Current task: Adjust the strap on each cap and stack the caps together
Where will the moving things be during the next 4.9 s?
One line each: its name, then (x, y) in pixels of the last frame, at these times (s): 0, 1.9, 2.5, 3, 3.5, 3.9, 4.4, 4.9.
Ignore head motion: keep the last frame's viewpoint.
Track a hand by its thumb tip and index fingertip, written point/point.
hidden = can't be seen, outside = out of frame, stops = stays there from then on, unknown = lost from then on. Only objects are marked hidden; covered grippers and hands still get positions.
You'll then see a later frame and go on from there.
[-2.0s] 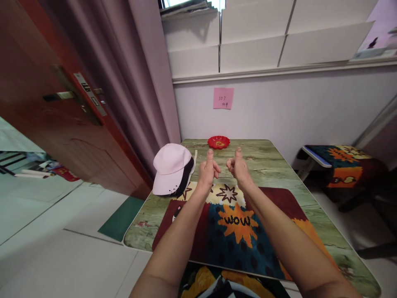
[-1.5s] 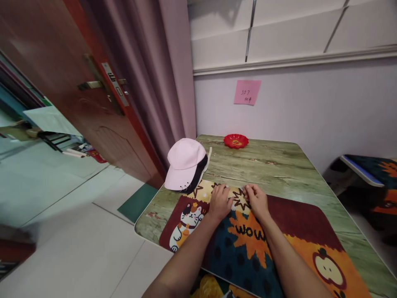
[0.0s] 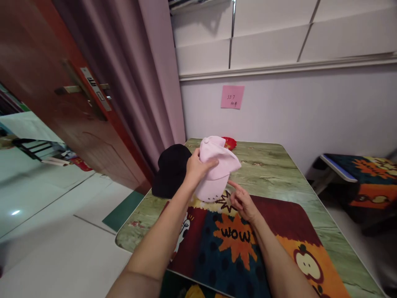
pink baseball cap: (216, 167) (223, 192) (226, 187) (231, 183) (230, 186) stops
right hand: (234, 190)/(227, 182) (227, 163)/(226, 162) (230, 183)/(231, 181) (238, 170)/(238, 168) (227, 172)/(227, 176) (227, 170)/(230, 176) (230, 167)/(231, 176) (228, 172)/(231, 182)

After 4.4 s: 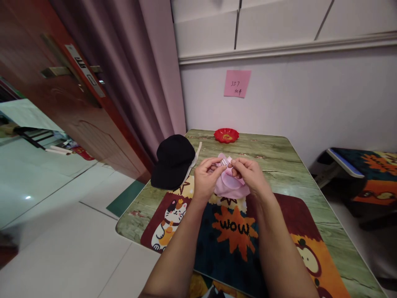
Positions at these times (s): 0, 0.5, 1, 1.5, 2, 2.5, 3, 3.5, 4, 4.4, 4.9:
left hand: (226, 166)/(223, 160) (228, 168)/(225, 161) (229, 175)/(228, 166) (229, 176)/(227, 166) (229, 177)/(227, 168) (227, 176)/(225, 168) (227, 175)/(226, 168) (226, 171)/(223, 171) (217, 167)/(215, 170) (215, 169)/(216, 170) (225, 173)/(224, 166)
right hand: (230, 160)/(231, 169) (228, 165)/(232, 176) (230, 171)/(231, 179) (228, 170)/(230, 175) (228, 170)/(230, 176) (228, 166)/(228, 170) (227, 167)/(228, 171) (223, 174)/(222, 166) (223, 176)/(224, 170) (228, 171)/(218, 168) (225, 166)/(226, 170)

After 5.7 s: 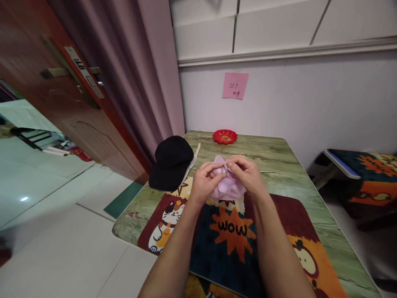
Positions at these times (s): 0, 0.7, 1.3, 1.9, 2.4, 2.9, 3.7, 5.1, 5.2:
left hand: (226, 175)/(224, 168) (227, 175)/(224, 167) (224, 175)/(226, 171) (223, 176)/(227, 172) (226, 178)/(231, 175) (227, 178)/(230, 176) (229, 178)/(225, 173) (218, 175)/(211, 168) (218, 176)/(213, 170)
right hand: (227, 164)/(227, 167) (228, 163)/(230, 169) (226, 165)/(230, 169) (225, 173)/(229, 175) (228, 177)/(232, 180) (228, 178)/(231, 175) (227, 179)/(228, 175) (219, 175)/(216, 171) (219, 176)/(216, 172)

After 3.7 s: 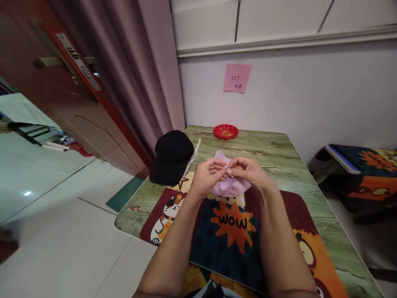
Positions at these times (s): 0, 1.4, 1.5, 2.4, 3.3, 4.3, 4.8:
left hand: (230, 172)/(226, 167) (219, 169)/(211, 163) (219, 170)/(214, 164) (219, 169)/(215, 164) (220, 169)/(219, 172) (221, 164)/(221, 161) (222, 166)/(221, 169)
right hand: (228, 173)/(229, 169) (220, 170)/(217, 165) (220, 171)/(217, 166) (219, 171)/(216, 164) (220, 172)/(216, 167) (225, 170)/(222, 163) (229, 169)/(229, 170)

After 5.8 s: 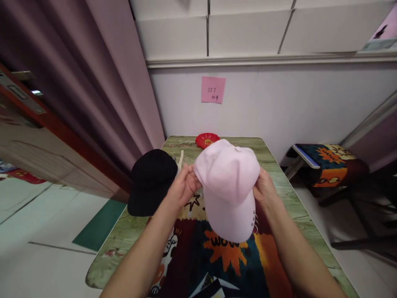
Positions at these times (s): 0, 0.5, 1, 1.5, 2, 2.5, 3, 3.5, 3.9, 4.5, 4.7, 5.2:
pink baseball cap: (228, 185) (220, 179) (253, 160) (257, 167) stops
black baseball cap: (152, 180) (152, 180) (152, 180) (152, 180) (152, 180) (156, 184) (150, 187) (198, 208) (207, 217) (210, 201) (212, 203) (210, 209)
left hand: (192, 166)/(201, 170) (213, 181)/(210, 178) (208, 196)/(209, 193) (208, 197)/(209, 196) (207, 199)/(208, 195) (158, 166)/(142, 159) (139, 174)/(132, 169) (177, 225)/(173, 218) (202, 201)/(203, 202) (195, 196)/(197, 192) (203, 202)/(203, 198) (209, 203)/(208, 203)
right hand: (249, 165)/(246, 164) (240, 196)/(238, 192) (265, 173)/(269, 174) (271, 180)/(276, 179) (253, 182)/(269, 175) (249, 188)/(257, 177) (207, 191)/(207, 183) (204, 181)/(205, 173) (208, 194)/(214, 186) (219, 195)/(223, 198) (219, 192)/(221, 193) (210, 205)/(209, 201)

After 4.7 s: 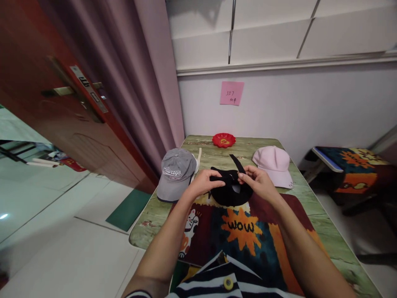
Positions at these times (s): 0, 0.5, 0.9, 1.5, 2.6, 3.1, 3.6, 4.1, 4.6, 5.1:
black baseball cap: (230, 187) (229, 192) (232, 200) (234, 205) (233, 192) (233, 198) stops
left hand: (224, 183)/(223, 181) (229, 183)/(228, 184) (236, 197)/(235, 193) (232, 193)/(234, 190) (223, 186)/(223, 180) (231, 195)/(225, 187) (234, 196)/(229, 186) (234, 196)/(229, 187) (232, 200)/(229, 190) (234, 202)/(231, 192)
right hand: (239, 174)/(240, 177) (231, 183)/(229, 183) (234, 190)/(237, 195) (234, 186)/(234, 192) (248, 182)/(245, 182) (236, 189)/(236, 194) (236, 190)/(237, 198) (234, 194)/(235, 200) (233, 197)/(235, 203) (234, 195)/(233, 199)

